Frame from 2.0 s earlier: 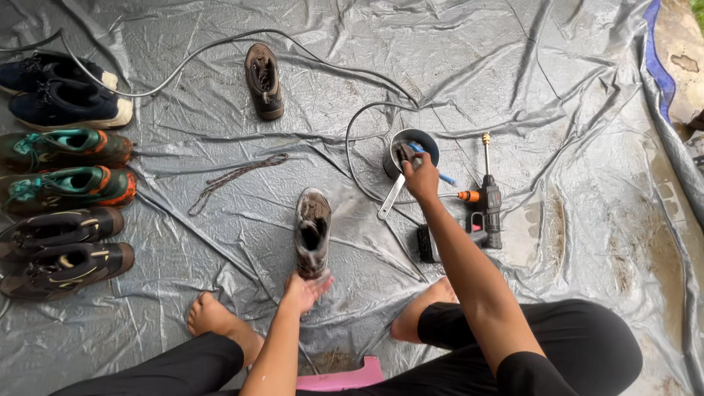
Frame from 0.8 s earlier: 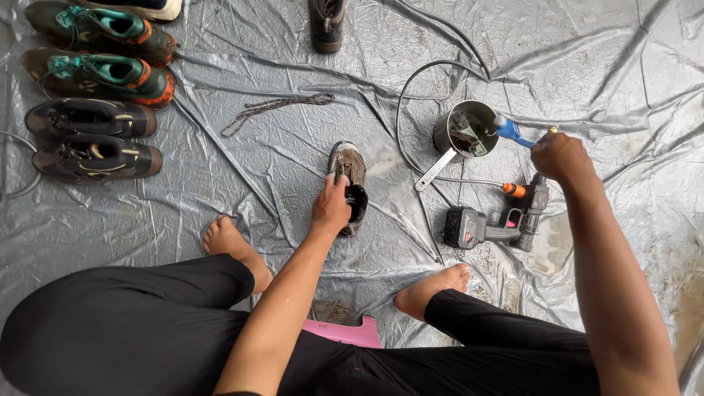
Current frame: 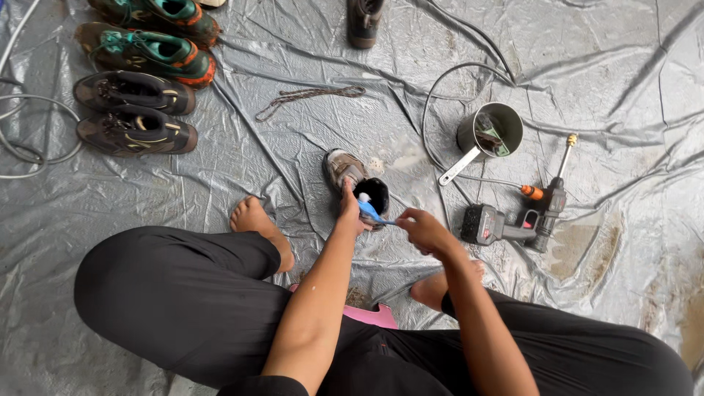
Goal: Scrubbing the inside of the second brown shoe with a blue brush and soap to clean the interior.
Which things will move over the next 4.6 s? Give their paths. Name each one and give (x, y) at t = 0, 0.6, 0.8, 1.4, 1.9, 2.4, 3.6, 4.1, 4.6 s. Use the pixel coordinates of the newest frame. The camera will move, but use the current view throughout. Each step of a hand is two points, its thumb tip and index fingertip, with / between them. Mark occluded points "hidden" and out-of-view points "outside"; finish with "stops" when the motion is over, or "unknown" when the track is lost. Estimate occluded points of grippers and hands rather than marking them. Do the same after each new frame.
brown hiking shoe: (356, 189) (368, 187) (371, 182) (367, 181) (370, 182) (370, 179) (372, 167) (371, 178) (374, 177)
blue scrubbing brush: (376, 217) (386, 227) (381, 210) (378, 207) (380, 213) (378, 203) (402, 196) (397, 207) (398, 204)
left hand: (346, 177)/(352, 196) (354, 188)/(362, 201) (356, 186)/(369, 198) (357, 191)/(372, 200) (355, 191)/(371, 200) (357, 193)/(373, 198) (379, 181)/(384, 189) (377, 198)/(381, 204) (386, 198)/(390, 200)
right hand: (401, 222)/(399, 223) (407, 230)/(406, 232) (390, 216)/(389, 217) (381, 218)/(381, 218) (401, 217)/(399, 219) (385, 210)/(385, 210) (416, 208)/(418, 208) stops

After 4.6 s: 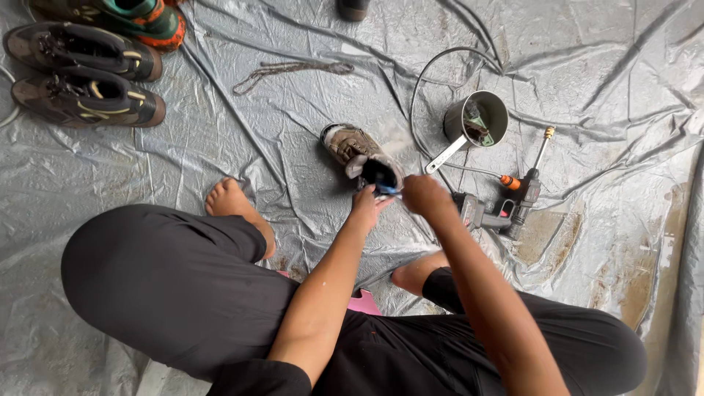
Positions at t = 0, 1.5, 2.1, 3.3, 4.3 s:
brown hiking shoe: (362, 160) (378, 155) (376, 156) (381, 154) (382, 150)
blue scrubbing brush: (389, 190) (374, 184) (376, 182) (382, 181) (485, 128)
left hand: (374, 181)/(377, 184) (370, 152)/(355, 171) (352, 160)/(367, 170) (360, 143)/(371, 163) (352, 142)/(367, 159)
right hand: (405, 196)/(406, 194) (386, 181)/(385, 184) (399, 182)/(403, 182) (406, 196)/(405, 201) (495, 132)/(498, 132)

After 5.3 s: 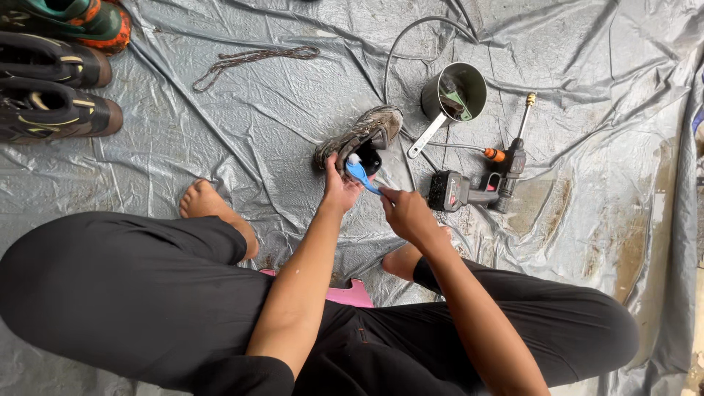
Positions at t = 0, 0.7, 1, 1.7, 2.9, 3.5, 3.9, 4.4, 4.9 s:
brown hiking shoe: (361, 140) (367, 156) (367, 156) (367, 156) (368, 156) (367, 155) (372, 154) (369, 157) (364, 153)
blue scrubbing brush: (364, 179) (365, 188) (364, 188) (373, 185) (386, 178) (368, 187) (371, 185) (359, 182) (365, 190)
left hand: (336, 148)/(351, 155) (339, 158)/(349, 169) (338, 154)/(350, 168) (338, 155)/(355, 172) (342, 152)/(361, 170) (338, 153)/(353, 170) (336, 153)/(354, 169) (339, 157)/(354, 168) (333, 155)/(346, 169)
right hand: (383, 199)/(379, 194) (382, 197)/(381, 202) (386, 204)/(387, 207) (393, 203)/(399, 201) (406, 193)/(411, 195) (386, 202)/(390, 205) (390, 195)/(385, 201) (371, 192)/(374, 199) (380, 205)/(385, 210)

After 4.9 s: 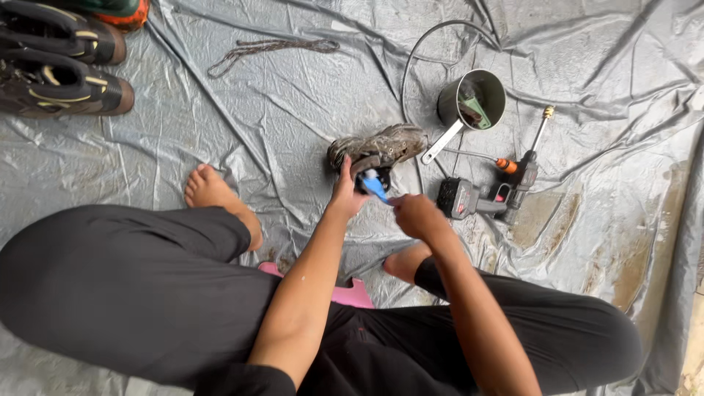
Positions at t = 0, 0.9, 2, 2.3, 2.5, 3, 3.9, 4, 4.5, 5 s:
blue scrubbing brush: (377, 190) (373, 176) (368, 184) (367, 179) (373, 183) (376, 178) (387, 172) (378, 171) (403, 173) (380, 175)
left hand: (347, 152)/(358, 166) (349, 142)/(369, 164) (342, 150)/(364, 160) (349, 150)/(365, 159) (348, 148)/(368, 154) (349, 145)/(367, 157) (348, 144)/(367, 163) (347, 148)/(366, 168) (347, 147)/(371, 163) (362, 148)/(373, 164)
right hand: (391, 206)/(396, 211) (381, 193)/(381, 195) (382, 203)/(375, 204) (375, 195)/(368, 197) (386, 204)/(379, 202) (391, 196)/(385, 197) (404, 188)/(407, 186) (392, 191)/(395, 191) (422, 180)/(425, 179) (388, 185)/(393, 186)

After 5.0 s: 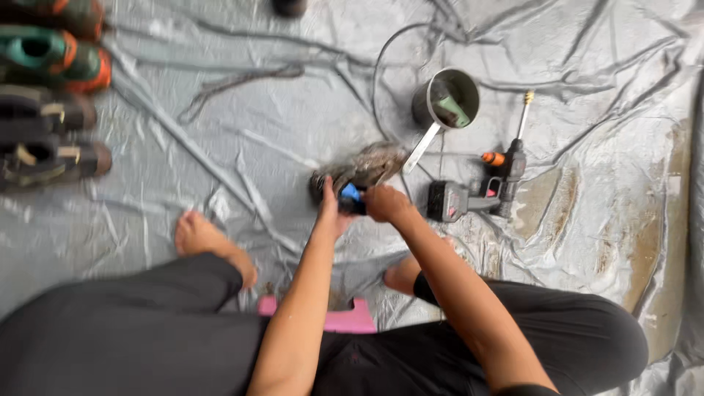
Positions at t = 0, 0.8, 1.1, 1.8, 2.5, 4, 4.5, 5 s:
brown hiking shoe: (359, 173) (339, 147) (338, 148) (347, 168) (342, 166) (339, 154) stops
blue scrubbing brush: (354, 194) (441, 113) (457, 109) (353, 209) (340, 206) (349, 203) (338, 190) (347, 191)
left hand: (331, 169)/(348, 181) (307, 153)/(325, 164) (309, 158)/(323, 165) (310, 170)/(330, 176) (310, 172)/(329, 182) (303, 164)/(328, 165) (308, 161)/(335, 165) (311, 157)/(338, 160)
right hand: (363, 202)/(370, 202) (452, 122)/(452, 123) (469, 119)/(473, 122) (368, 217)/(364, 217) (345, 219)/(341, 215) (365, 214)/(363, 215) (349, 205)/(342, 201) (360, 209)/(364, 206)

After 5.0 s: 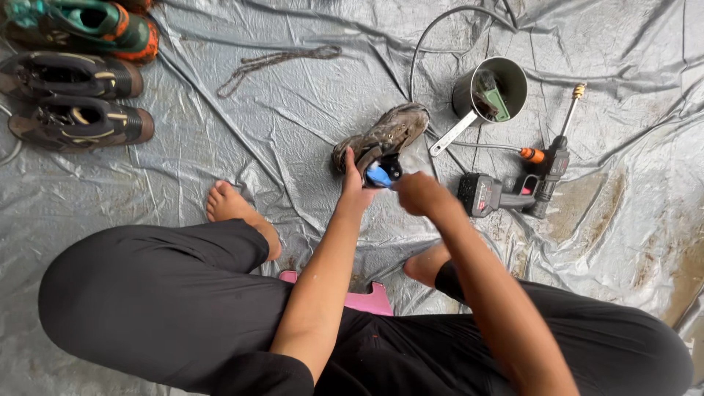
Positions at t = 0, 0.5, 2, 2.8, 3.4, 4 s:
blue scrubbing brush: (383, 178) (389, 174) (391, 171) (397, 175) (385, 183) (377, 186)
left hand: (351, 141)/(376, 146) (347, 146)/(370, 154) (345, 150)/(378, 158) (345, 149)/(361, 162) (343, 148)/(375, 150) (337, 149)/(371, 160)
right hand: (395, 197)/(399, 194) (408, 192)/(411, 195) (409, 190)/(414, 183) (416, 186)/(411, 184) (403, 193)/(398, 191) (391, 199)/(389, 196)

